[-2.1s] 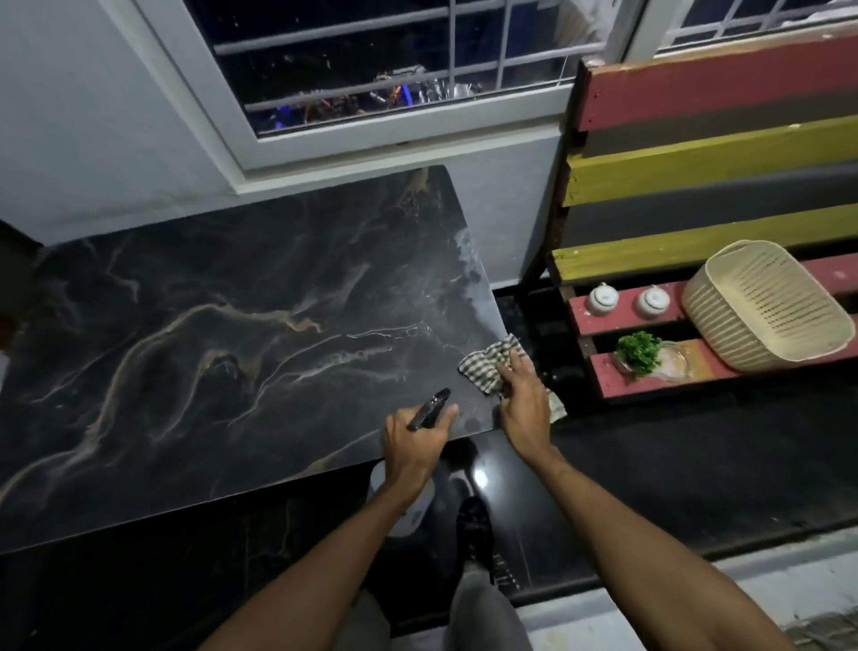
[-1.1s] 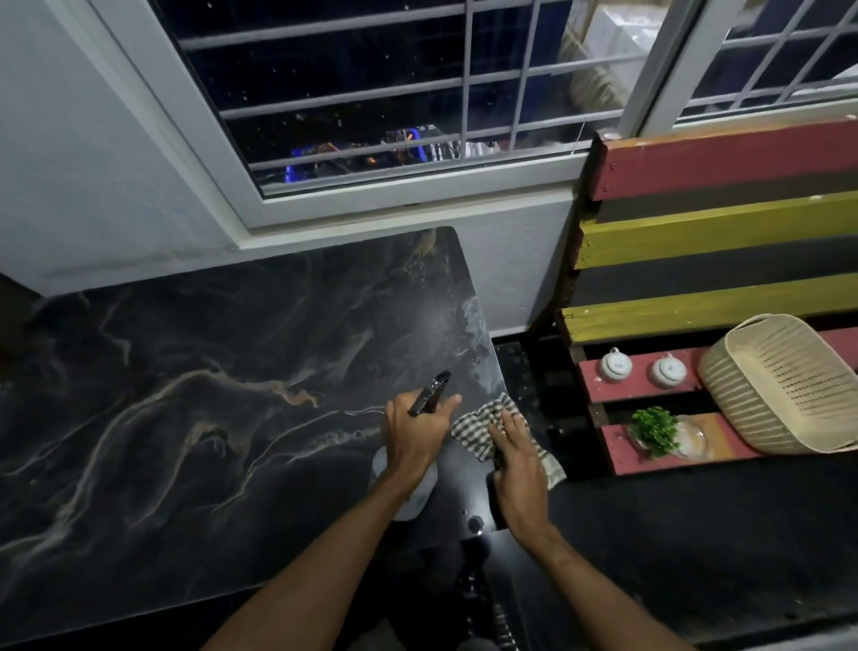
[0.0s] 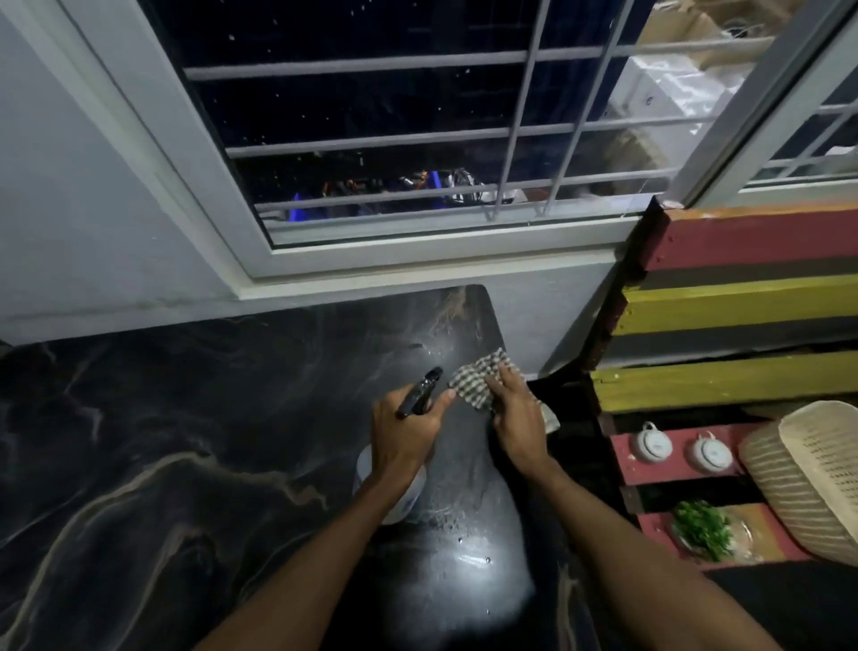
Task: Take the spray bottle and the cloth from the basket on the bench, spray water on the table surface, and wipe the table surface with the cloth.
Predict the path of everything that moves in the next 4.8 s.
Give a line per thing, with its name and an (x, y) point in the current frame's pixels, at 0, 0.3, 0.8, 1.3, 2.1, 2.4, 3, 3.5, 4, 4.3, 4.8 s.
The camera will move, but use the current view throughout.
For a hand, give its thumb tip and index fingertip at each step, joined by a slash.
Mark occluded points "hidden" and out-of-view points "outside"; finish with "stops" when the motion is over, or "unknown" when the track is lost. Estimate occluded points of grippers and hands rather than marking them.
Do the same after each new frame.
white spray bottle with black nozzle: (398, 456) (416, 422) (387, 399) (294, 424) outside outside outside (46, 528) outside outside outside
checkered cloth: (492, 384) (488, 370) (462, 297) (369, 329) (196, 353) (47, 378) (58, 364) (240, 403) (402, 435) (278, 462) outside
left hand: (451, 389)/(421, 421) (455, 355)/(439, 381) (417, 335)/(400, 364) (329, 351)/(308, 381) (28, 405)/(8, 439) outside outside (112, 440)/(72, 479) (205, 535)/(186, 585) (82, 604)/outside outside
right hand: (500, 411)/(485, 378) (498, 398)/(478, 361) (461, 320)/(458, 295) (379, 352)/(364, 323) (195, 385)/(192, 353) (61, 404)/(38, 378) (78, 387)/(53, 358) (245, 437)/(231, 402) (407, 468)/(401, 432) (279, 502)/(271, 460) (5, 610)/outside

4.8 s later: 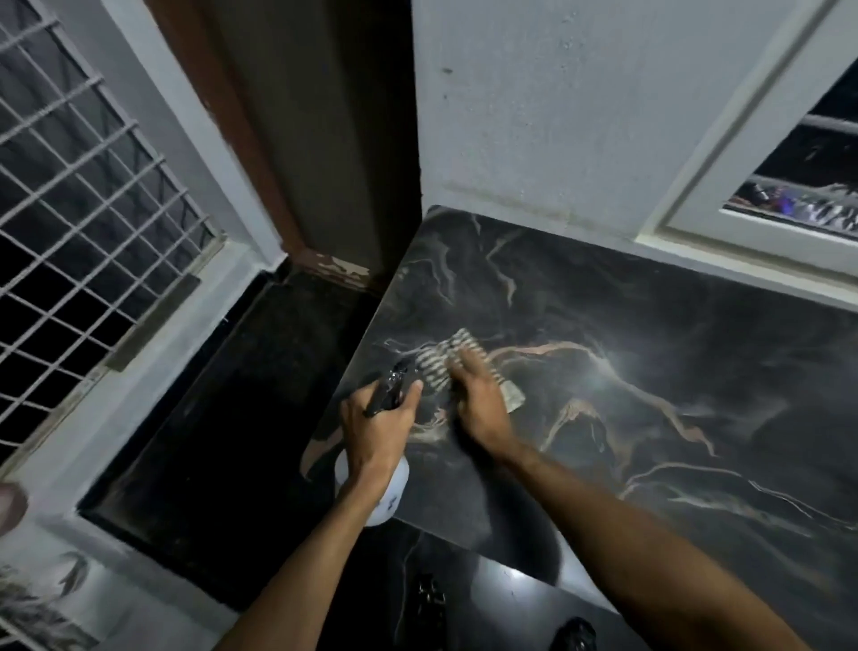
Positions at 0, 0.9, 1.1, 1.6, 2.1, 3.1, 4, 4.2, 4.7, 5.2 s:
white spray bottle with black nozzle: (375, 458) (596, 585) (706, 631) outside (808, 649) (651, 536) (784, 408) (827, 400) (854, 442) (708, 527)
checkered cloth: (460, 366) (722, 509) (762, 586) outside (790, 630) (702, 439) (825, 341) outside outside (722, 550)
left hand: (418, 382)/(402, 413) (647, 509)/(629, 548) (761, 567)/(742, 601) outside (831, 559)/(832, 602) (687, 465)/(686, 492) (798, 359)/(798, 381) (835, 357)/(853, 374) outside (755, 469)/(745, 496)
right hand: (460, 395)/(448, 361) (718, 553)/(709, 495) (772, 608)/(761, 563) outside (768, 632)/(756, 591) (700, 471)/(687, 425) (831, 365)/(817, 333) outside outside (721, 590)/(696, 530)

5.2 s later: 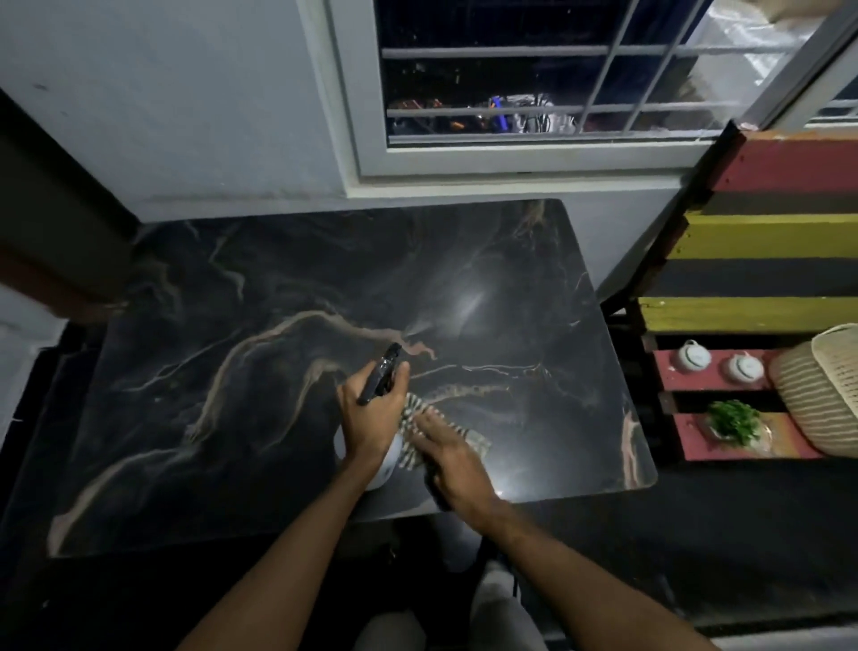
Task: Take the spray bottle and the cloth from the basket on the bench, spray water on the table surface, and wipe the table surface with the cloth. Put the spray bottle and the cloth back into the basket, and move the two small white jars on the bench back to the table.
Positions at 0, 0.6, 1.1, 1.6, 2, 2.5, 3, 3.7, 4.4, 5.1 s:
white spray bottle with black nozzle: (371, 427) (473, 479) (733, 445) outside outside (850, 358) (838, 364) stops
checkered cloth: (432, 431) (603, 433) (758, 400) outside outside (830, 408) outside outside stops
small white jar: (693, 357) (693, 357) (693, 357) (693, 357) (693, 357) (693, 357) (693, 357) (700, 356) (675, 360) (543, 325)
small white jar: (744, 368) (744, 368) (744, 368) (744, 368) (744, 368) (744, 368) (744, 368) (744, 368) (741, 366) (634, 333)
left hand: (401, 365)/(397, 389) (510, 424)/(500, 456) (779, 393)/(772, 421) outside outside outside (844, 379)/(847, 349) (729, 365)/(721, 345) (704, 363)/(689, 335) (578, 347)/(557, 300)
right hand: (437, 460)/(409, 425) (621, 475)/(604, 431) (823, 445)/(797, 404) outside outside (849, 411)/(842, 404) outside (811, 397)/(809, 382) (733, 369)/(752, 359) (627, 349)/(650, 329)

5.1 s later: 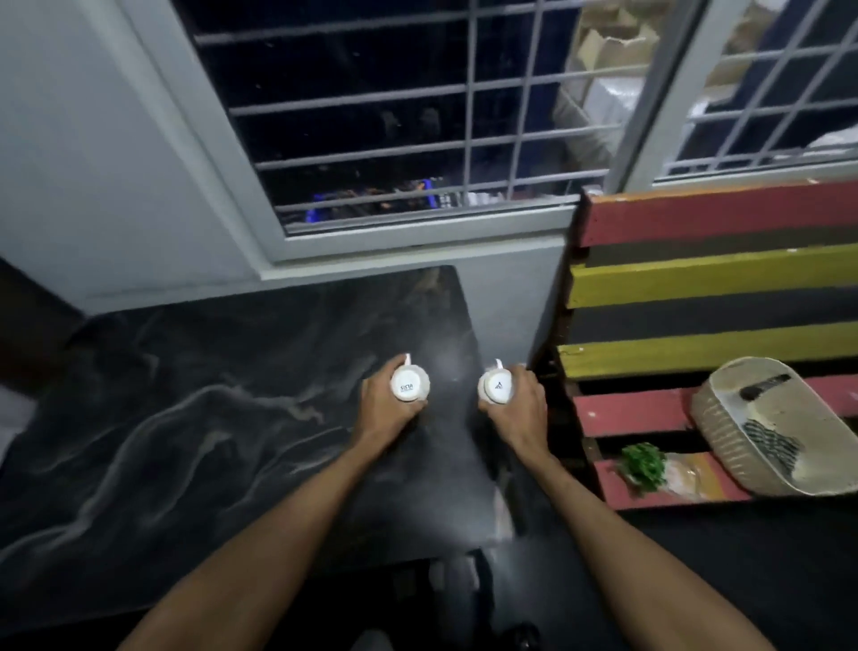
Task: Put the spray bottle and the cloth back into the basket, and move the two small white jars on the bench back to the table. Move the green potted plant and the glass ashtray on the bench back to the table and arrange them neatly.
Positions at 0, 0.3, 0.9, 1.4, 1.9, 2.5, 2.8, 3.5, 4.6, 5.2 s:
small white jar: (409, 384) (239, 398) (192, 391) (222, 390) (218, 392) stops
small white jar: (496, 387) (348, 382) (305, 375) (328, 374) (328, 376) stops
green potted plant: (641, 467) (641, 467) (641, 467) (641, 467) (641, 467) (641, 467) (641, 467) (641, 467) (620, 427) (332, 326)
glass ashtray: (681, 475) (681, 475) (681, 475) (681, 475) (681, 475) (681, 475) (681, 475) (681, 475) (673, 458) (414, 374)
left hand: (425, 404)/(408, 361) (247, 420)/(230, 381) (190, 405)/(183, 371) (223, 406)/(216, 372) (226, 407)/(212, 373) (224, 393)/(207, 361) (329, 377)/(323, 347) (658, 499)/(632, 455) (615, 452)/(609, 434) (328, 363)/(320, 335)
right hand: (477, 402)/(500, 382) (325, 400)/(347, 381) (272, 375)/(294, 370) (295, 380)/(315, 372) (296, 387)/(315, 370) (292, 390)/(334, 367) (389, 398)/(420, 379) (696, 501)/(705, 494) (694, 472)/(691, 466) (433, 389)/(434, 379)

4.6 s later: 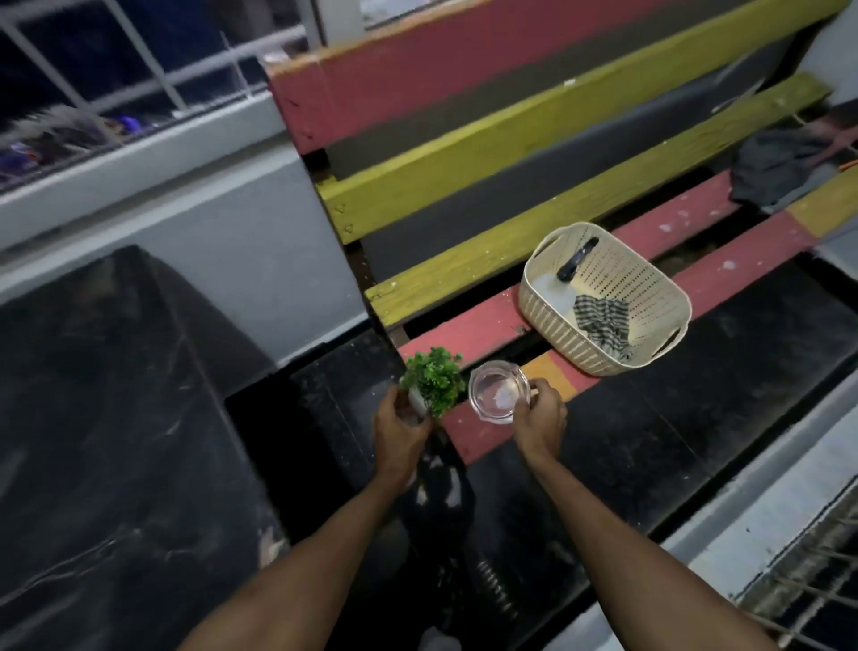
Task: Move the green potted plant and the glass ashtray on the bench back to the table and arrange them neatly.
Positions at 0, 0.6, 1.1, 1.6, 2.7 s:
green potted plant: (432, 383) outside outside outside outside
glass ashtray: (499, 392) outside outside outside outside
left hand: (432, 418)/(420, 398) outside outside outside outside
right hand: (524, 399)/(521, 391) (28, 522)/(29, 500) outside outside outside

